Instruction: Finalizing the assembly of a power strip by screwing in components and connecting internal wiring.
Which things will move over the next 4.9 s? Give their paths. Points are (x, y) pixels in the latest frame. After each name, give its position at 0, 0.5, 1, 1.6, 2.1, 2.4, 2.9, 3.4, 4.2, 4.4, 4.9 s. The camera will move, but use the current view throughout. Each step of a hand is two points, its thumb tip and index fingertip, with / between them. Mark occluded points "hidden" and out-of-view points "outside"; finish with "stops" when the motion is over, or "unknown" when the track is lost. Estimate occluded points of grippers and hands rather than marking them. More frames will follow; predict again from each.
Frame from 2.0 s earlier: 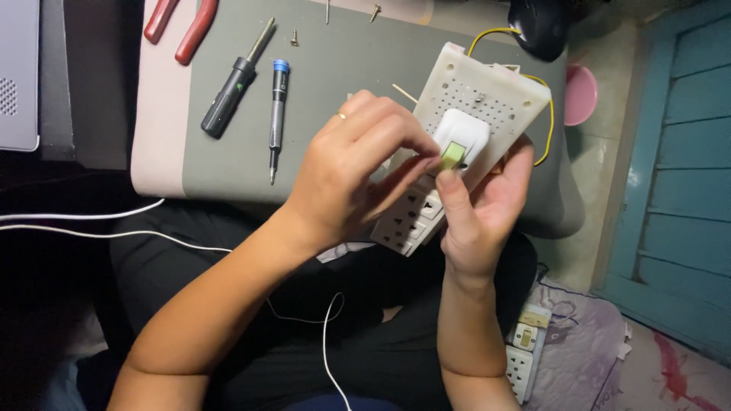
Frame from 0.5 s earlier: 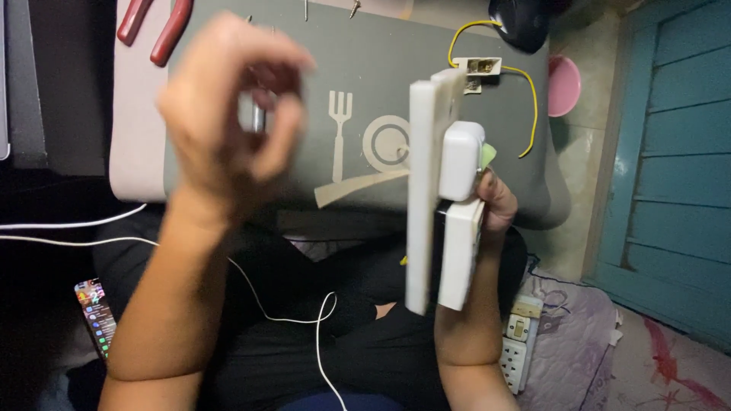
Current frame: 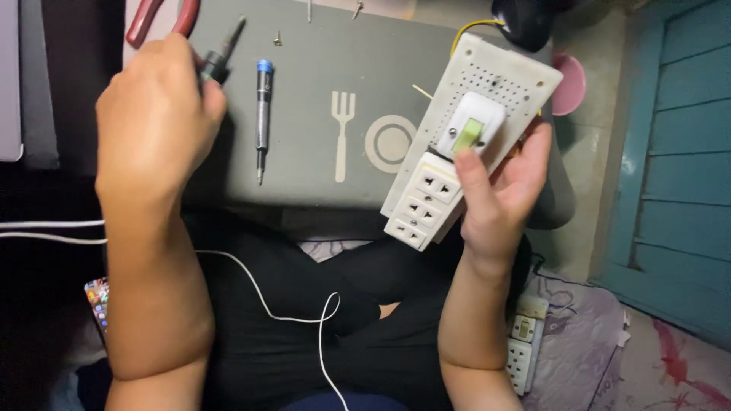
white power strip board with green switch: (468, 139) (477, 150) (472, 152) (464, 154) (463, 153) (462, 152) (460, 153) (460, 153) (459, 154) (457, 155) (459, 146)
black-handled screwdriver: (214, 71) (378, 154) (391, 158) (371, 164) (386, 155) (390, 157) (383, 154) (378, 159) (383, 160) (375, 153) (235, 66)
silver screw: (452, 132) (451, 139) (445, 140) (432, 144) (430, 145) (431, 143) (427, 144) (429, 143) (427, 145) (426, 145) (453, 129)
left hand: (202, 84)/(182, 69) (351, 155)/(370, 134) (367, 163)/(380, 146) (385, 189)/(409, 156) (374, 172)/(383, 112) (389, 189)/(396, 124) (373, 173)/(389, 119) (368, 192)/(404, 142) (367, 172)/(389, 137) (362, 166)/(375, 123) (220, 86)/(220, 44)
right hand: (464, 157)/(512, 102) (463, 166)/(520, 120) (456, 169)/(514, 127) (441, 175)/(504, 131) (442, 174)/(503, 130) (441, 172)/(503, 130) (438, 173)/(499, 128) (441, 172)/(499, 127) (438, 173)/(500, 124) (440, 170)/(497, 123) (470, 153)/(487, 102)

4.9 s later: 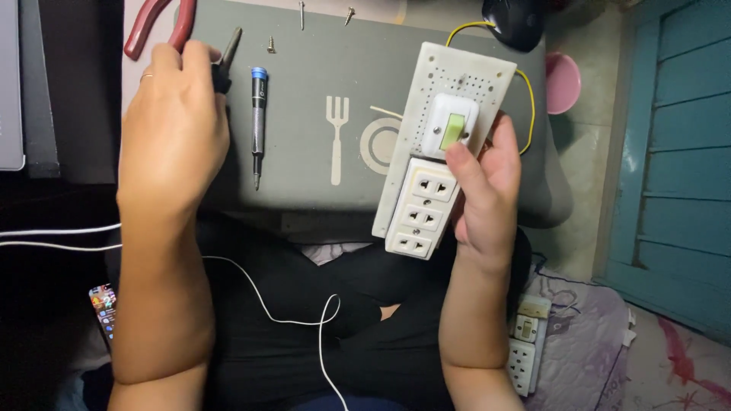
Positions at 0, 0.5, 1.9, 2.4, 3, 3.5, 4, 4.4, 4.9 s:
white power strip board with green switch: (443, 146) (427, 148) (412, 138) (414, 134) (430, 145) (431, 149) stops
black-handled screwdriver: (219, 78) (205, 84) stops
long silver screw: (302, 15) hidden (430, 155) (431, 156) (431, 157) hidden hidden hidden hidden
silver screw: (436, 130) (419, 135) hidden hidden hidden hidden hidden hidden hidden
left hand: (210, 97)/(209, 57) (304, 17)/(300, 14) (418, 180)/(425, 161) (414, 165)/(419, 163) (419, 164)/(421, 153) (424, 162)/(421, 156) (422, 156)/(415, 151) (414, 152)/(421, 144) (417, 159)/(421, 146)
right hand: (453, 153)/(469, 102) (438, 157)/(451, 99) (412, 172)/(436, 101) (409, 173)/(445, 109) (412, 175)/(465, 116) (410, 182)/(466, 121) (415, 183)/(466, 118) (414, 181)/(462, 116) (417, 182)/(446, 115)

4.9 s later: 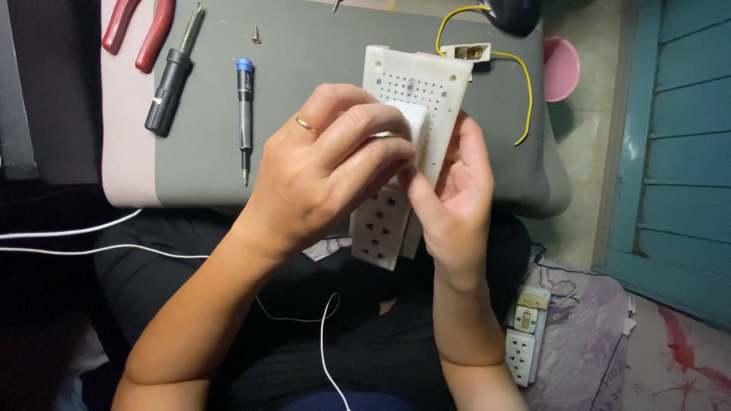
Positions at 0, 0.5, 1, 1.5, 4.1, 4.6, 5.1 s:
white power strip board with green switch: (417, 143) (415, 149) (418, 142) (416, 142) (390, 156) (384, 150) (378, 149)
long silver screw: hidden (425, 150) hidden hidden (411, 135) (405, 130) (394, 131)
silver screw: hidden (393, 139) hidden hidden (383, 134) (375, 127) (366, 128)
left hand: (404, 153)/(408, 140) (380, 127)/(386, 120) (393, 147)/(403, 139) (392, 147)/(404, 137) (458, 333)/(460, 329) unknown
right hand: (408, 176)/(437, 104) (416, 172)/(449, 101) (401, 175)/(448, 109) (401, 175)/(442, 106) (409, 155)/(412, 100) (403, 148)/(407, 92) (393, 148)/(400, 92)

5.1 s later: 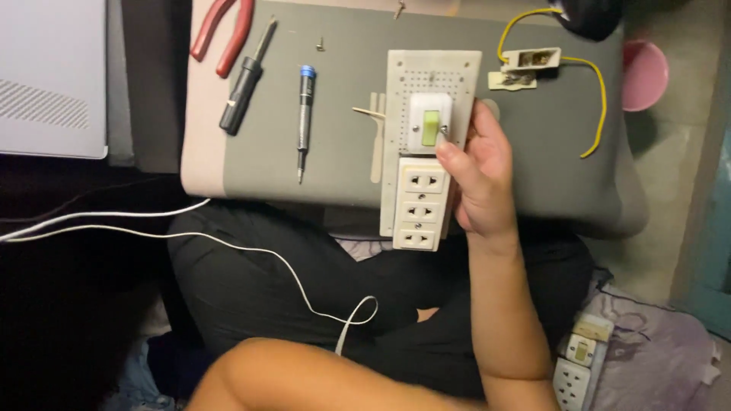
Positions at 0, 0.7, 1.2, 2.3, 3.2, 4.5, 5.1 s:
white power strip board with green switch: (426, 148) (450, 146) (477, 135) (523, 150) (511, 160) (458, 168) (449, 165)
black-handled screwdriver: (246, 83) (246, 83) (247, 50) (390, 178) (390, 194) (383, 122) (366, 106)
long silver screw: (443, 131) (466, 139) (490, 131) (505, 164) (484, 173) (477, 155) hidden
silver screw: (416, 128) (439, 130) (462, 119) (483, 142) hidden (445, 150) hidden
right hand: (441, 148)/(453, 94) (462, 157)/(482, 98) (481, 153)/(517, 92) (501, 186)/(577, 127) (483, 195)/(561, 141) (474, 179)/(494, 111) (440, 193)/(475, 127)

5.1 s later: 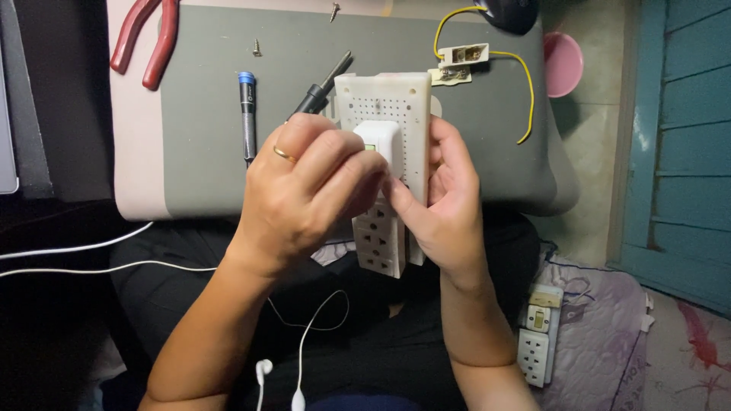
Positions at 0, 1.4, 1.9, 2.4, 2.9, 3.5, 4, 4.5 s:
white power strip board with green switch: (393, 158) (381, 168) (382, 169) (379, 177) (371, 178) (370, 171) (374, 170) (388, 166)
left hand: (379, 167)/(379, 149) (386, 176)/(380, 161) (377, 167)/(378, 153) (369, 170)/(360, 163) (360, 177)/(346, 170) (360, 189)/(359, 174) (359, 179)/(365, 169) (364, 180)/(370, 165)
right hand: (389, 187)/(412, 118) (391, 194)/(395, 116) (388, 195)/(395, 120) (392, 190)/(403, 115) (381, 200)/(394, 118) (377, 206)/(392, 119) (377, 202)/(392, 121) (385, 199)/(413, 125)

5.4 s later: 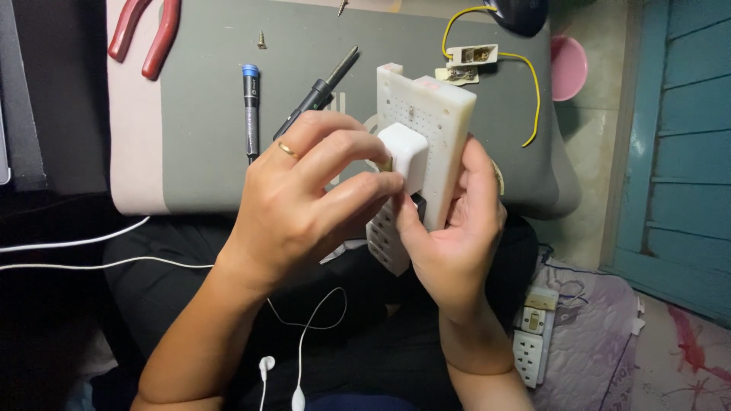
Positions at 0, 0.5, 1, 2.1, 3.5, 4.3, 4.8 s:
white power strip board with green switch: (416, 166) (461, 155) (520, 141) (501, 146) (488, 148) stops
black-handled screwdriver: (313, 102) (317, 101) (361, 193) (372, 179) (359, 174) stops
long silver screw: hidden (442, 162) (492, 157) (474, 159) (453, 161) stops
left hand: (396, 192)/(394, 175) (315, 127)/(306, 89) (354, 200)/(368, 171) (357, 194)/(380, 168) (368, 186)/(373, 169) (370, 186)/(366, 170) (373, 194)/(368, 145)
right hand: (399, 201)/(456, 133) (441, 182)/(511, 126) (484, 178)/(579, 135) (470, 180)/(557, 129) (453, 182)/(537, 139) stops

